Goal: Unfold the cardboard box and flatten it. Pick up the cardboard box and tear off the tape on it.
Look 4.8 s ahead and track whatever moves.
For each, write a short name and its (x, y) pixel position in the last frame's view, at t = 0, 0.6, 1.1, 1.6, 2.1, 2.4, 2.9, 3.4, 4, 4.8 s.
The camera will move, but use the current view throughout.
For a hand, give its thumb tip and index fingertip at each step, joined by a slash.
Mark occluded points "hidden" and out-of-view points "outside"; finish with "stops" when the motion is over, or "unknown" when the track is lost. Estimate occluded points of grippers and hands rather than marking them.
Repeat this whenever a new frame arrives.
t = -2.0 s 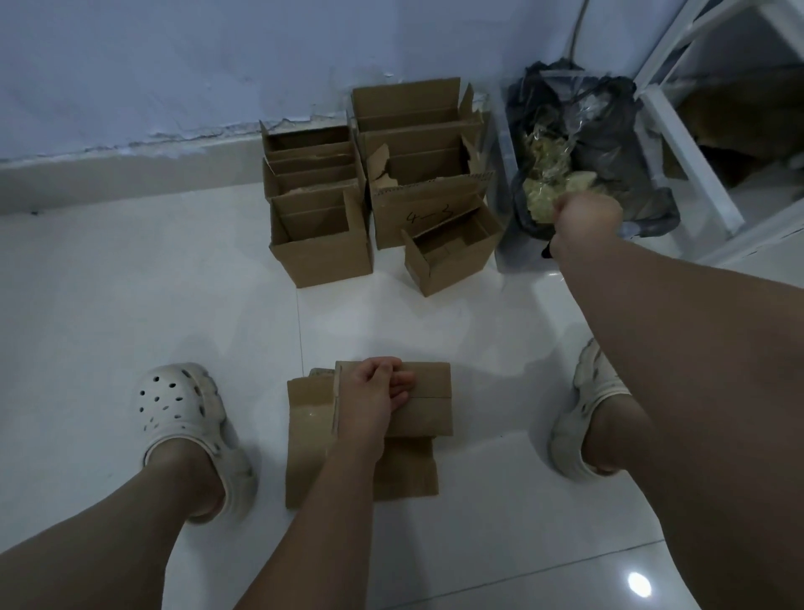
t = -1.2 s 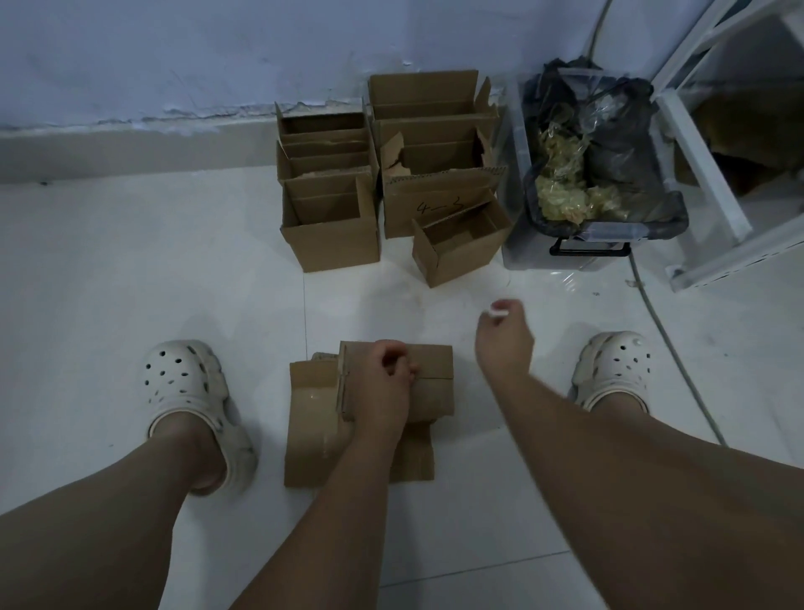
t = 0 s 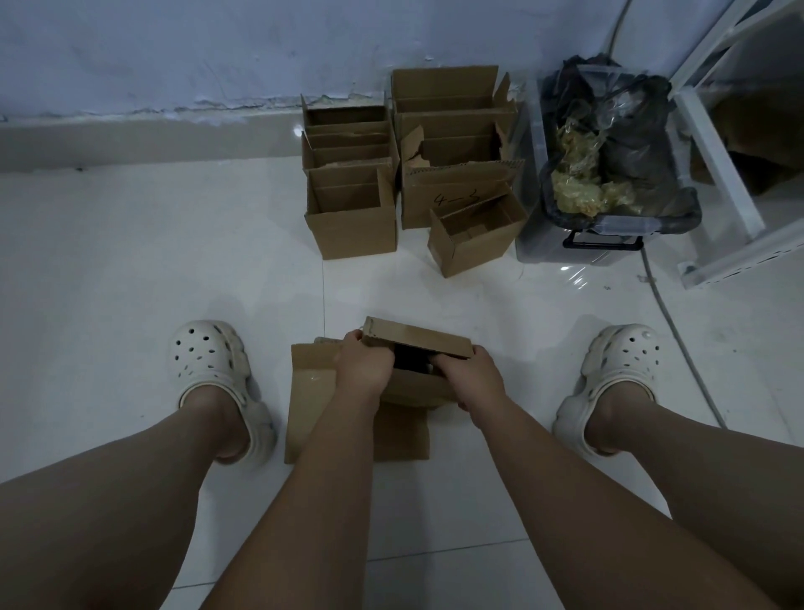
brown cardboard box: (415, 362) (420, 381) (414, 332) (395, 326) (403, 339) (382, 375) (377, 394) (393, 392) (397, 387) (398, 384)
small taped cardboard box: (476, 231) (476, 231) (476, 231) (476, 231) (476, 231) (476, 231) (476, 231) (476, 231) (476, 231) (450, 238)
flattened cardboard sheets: (354, 404) (354, 404) (354, 404) (354, 404) (354, 404) (354, 404) (354, 404) (380, 398) (389, 386) (392, 387)
left hand: (383, 347)/(370, 330) (403, 380)/(357, 352) (387, 299)/(360, 283) (348, 326)/(365, 312) (352, 362)/(352, 353) (325, 377)/(314, 371) (334, 421)/(309, 405) (347, 418)/(317, 418) (401, 450)/(412, 411) (418, 345)/(423, 328)
right hand: (431, 352)/(453, 349) (428, 374)/(450, 386) (468, 321)/(454, 301) (463, 320)/(424, 295) (465, 327)/(485, 305) (439, 393)/(435, 377) (439, 427)/(419, 370) (417, 436)/(417, 397) (433, 402)/(437, 412) (468, 230)/(457, 222)

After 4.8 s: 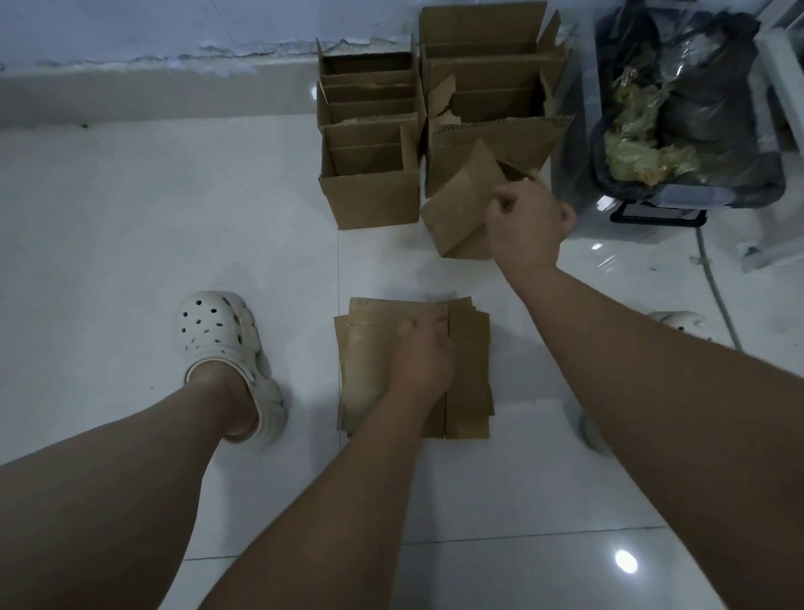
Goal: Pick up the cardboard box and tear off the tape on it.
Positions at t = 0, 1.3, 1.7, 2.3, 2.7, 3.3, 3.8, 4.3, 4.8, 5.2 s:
brown cardboard box: (417, 369) (418, 389) stops
small taped cardboard box: (481, 208) (421, 368) (421, 379) (420, 376) (422, 374) stops
left hand: (441, 328)/(447, 309) (390, 340)/(370, 338) (397, 356)/(369, 365) (397, 357)/(375, 367) (396, 355)/(377, 368) (394, 355)/(373, 364) (394, 353)/(370, 361) (395, 353)/(376, 362) stops
right hand: (505, 198)/(492, 189) (459, 343)/(458, 350) (455, 369)/(467, 354) (455, 375)/(456, 365) (456, 374)/(455, 368) (457, 374)/(461, 378) (458, 365)/(463, 354) (461, 363)/(470, 343) (455, 353)/(474, 347) (454, 355)/(469, 349)

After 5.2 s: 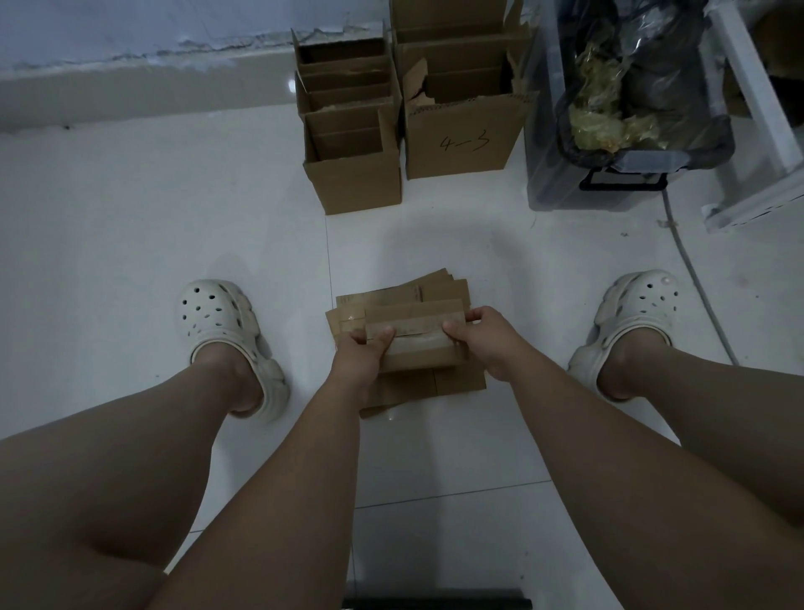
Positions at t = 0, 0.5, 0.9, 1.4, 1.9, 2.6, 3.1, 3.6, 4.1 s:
small taped cardboard box: (416, 336) (416, 336) (420, 338) (420, 336) (421, 337) (423, 340) (414, 343) (409, 356) (411, 356)
left hand: (389, 323)/(374, 335) (390, 322)/(373, 334) (393, 324)/(373, 335) (393, 323)/(372, 333) (394, 324)/(376, 334) (394, 327)/(374, 336) (431, 346)/(365, 329) (424, 360)/(367, 343) (425, 360)/(364, 343)
right hand: (442, 320)/(455, 315) (439, 320)/(456, 325) (448, 329)/(461, 342) (449, 322)/(472, 337) (449, 325)/(461, 337) (468, 340)/(465, 340) (463, 342)/(460, 339) (459, 356)/(453, 353) (461, 356)/(459, 354)

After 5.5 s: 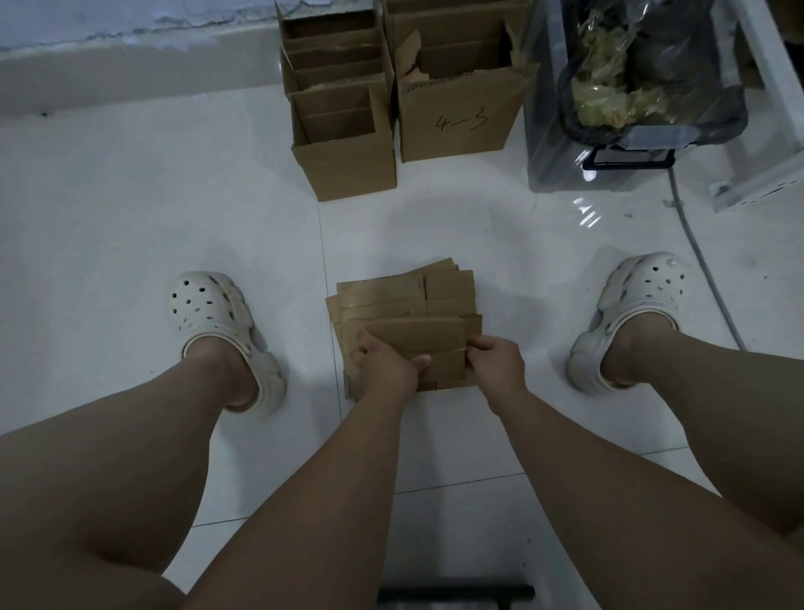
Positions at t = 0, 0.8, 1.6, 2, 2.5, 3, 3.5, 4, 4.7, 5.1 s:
small taped cardboard box: (415, 351) (416, 349) (418, 344) (418, 331) (409, 328) stops
strip of clear packing tape: (428, 355) (428, 355) (428, 355) (430, 319) (432, 312) (436, 317) (415, 319) (424, 314) (409, 318) (396, 320)
left hand: (427, 351)/(364, 333) (425, 350)/(366, 330) (426, 346)/(360, 323) (433, 322)/(363, 298) (435, 363)/(447, 312) (442, 361)/(452, 310) (458, 359)/(451, 313) (452, 342)/(446, 316) (428, 316)/(436, 318) (429, 322)/(440, 330)
right hand: (470, 348)/(458, 337) (467, 347)/(466, 351) (471, 327)/(462, 337) (474, 317)/(464, 319) (467, 332)/(462, 331) (468, 320)/(459, 327) (463, 320)/(458, 328) (450, 323)/(441, 329) (460, 318)/(466, 316) (450, 315)/(452, 321)

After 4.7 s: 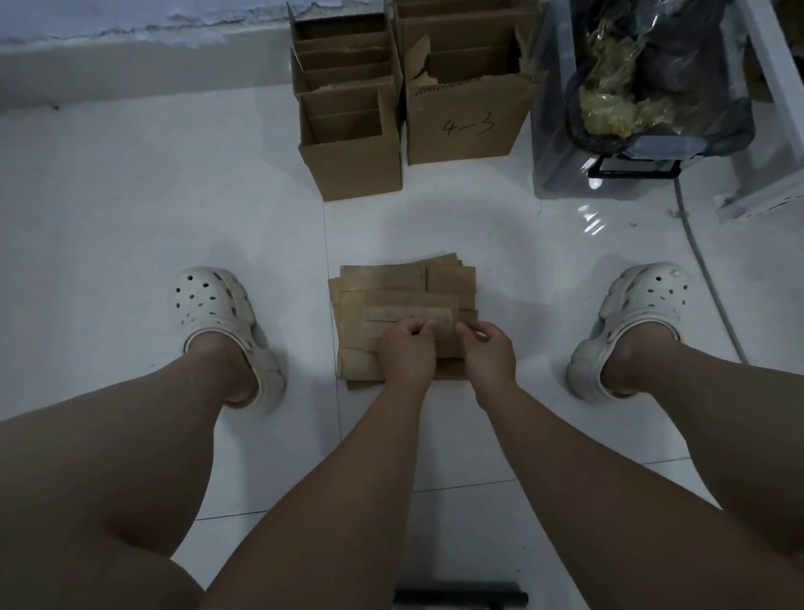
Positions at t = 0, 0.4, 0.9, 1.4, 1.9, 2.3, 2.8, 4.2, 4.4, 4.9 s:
small taped cardboard box: (410, 326) (410, 327) (411, 328) (397, 328) (392, 324) (385, 323) stops
strip of clear packing tape: (410, 319) (408, 322) (403, 321) (401, 317) (383, 315) (376, 314) (359, 298) (333, 312) (327, 310) (342, 312)
left hand: (430, 319)/(437, 321) (430, 324)/(441, 333) (405, 322)/(419, 323) (399, 317)/(402, 313) (360, 316)/(375, 317) (341, 304)/(353, 314) (393, 288)/(346, 269) (312, 318)/(320, 324) (345, 294)/(321, 315) (334, 320)/(336, 328)
right hand: (461, 321)/(467, 320) (451, 318)/(454, 325) (455, 319)/(458, 323) (434, 336)/(435, 293) (440, 336)/(433, 286) (436, 334)/(432, 286) (440, 338)/(432, 292) (426, 340)/(433, 293) stops

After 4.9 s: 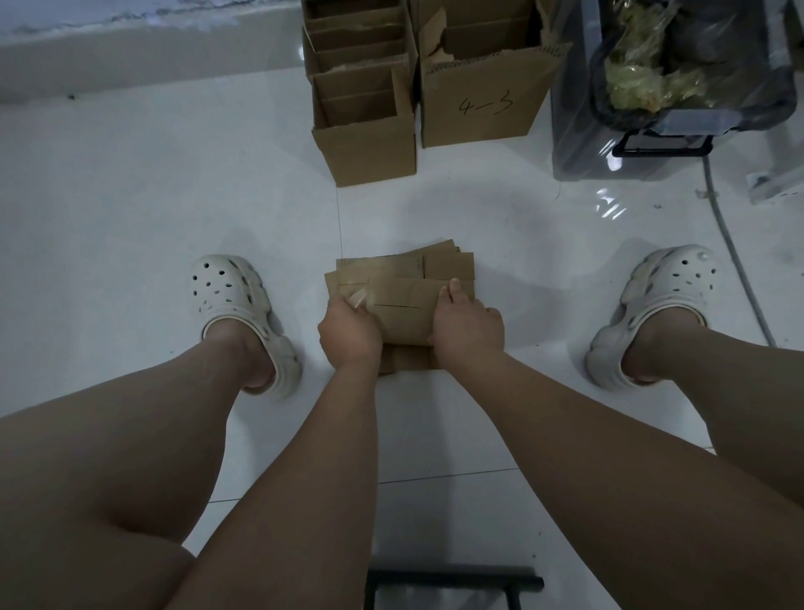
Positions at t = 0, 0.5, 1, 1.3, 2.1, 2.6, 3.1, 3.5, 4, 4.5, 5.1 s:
small taped cardboard box: (396, 312) (406, 308) (406, 304) (409, 304) stops
strip of clear packing tape: (357, 298) (343, 311) (326, 260) (398, 266) (425, 290) (447, 299) (461, 284) (481, 285) (470, 262) (454, 285) (456, 281)
left hand: (349, 306)/(351, 314) (340, 322)/(345, 311) (293, 274)/(311, 257) (396, 268)/(385, 253) (428, 286)/(425, 290) (436, 257)/(456, 267) (434, 278)/(437, 272) (432, 284)/(438, 272) (436, 295)/(441, 274) (431, 302)/(438, 275) (430, 295)/(439, 276)
right hand: (442, 324)/(450, 278) (444, 322)/(452, 276) (443, 321)/(453, 275) (440, 320)/(452, 272) (434, 294)/(430, 291) (476, 278)/(465, 273) (451, 268)/(462, 264) (477, 275)/(471, 282) (461, 269)/(457, 251) (450, 277)/(445, 275) (453, 281)/(462, 275)

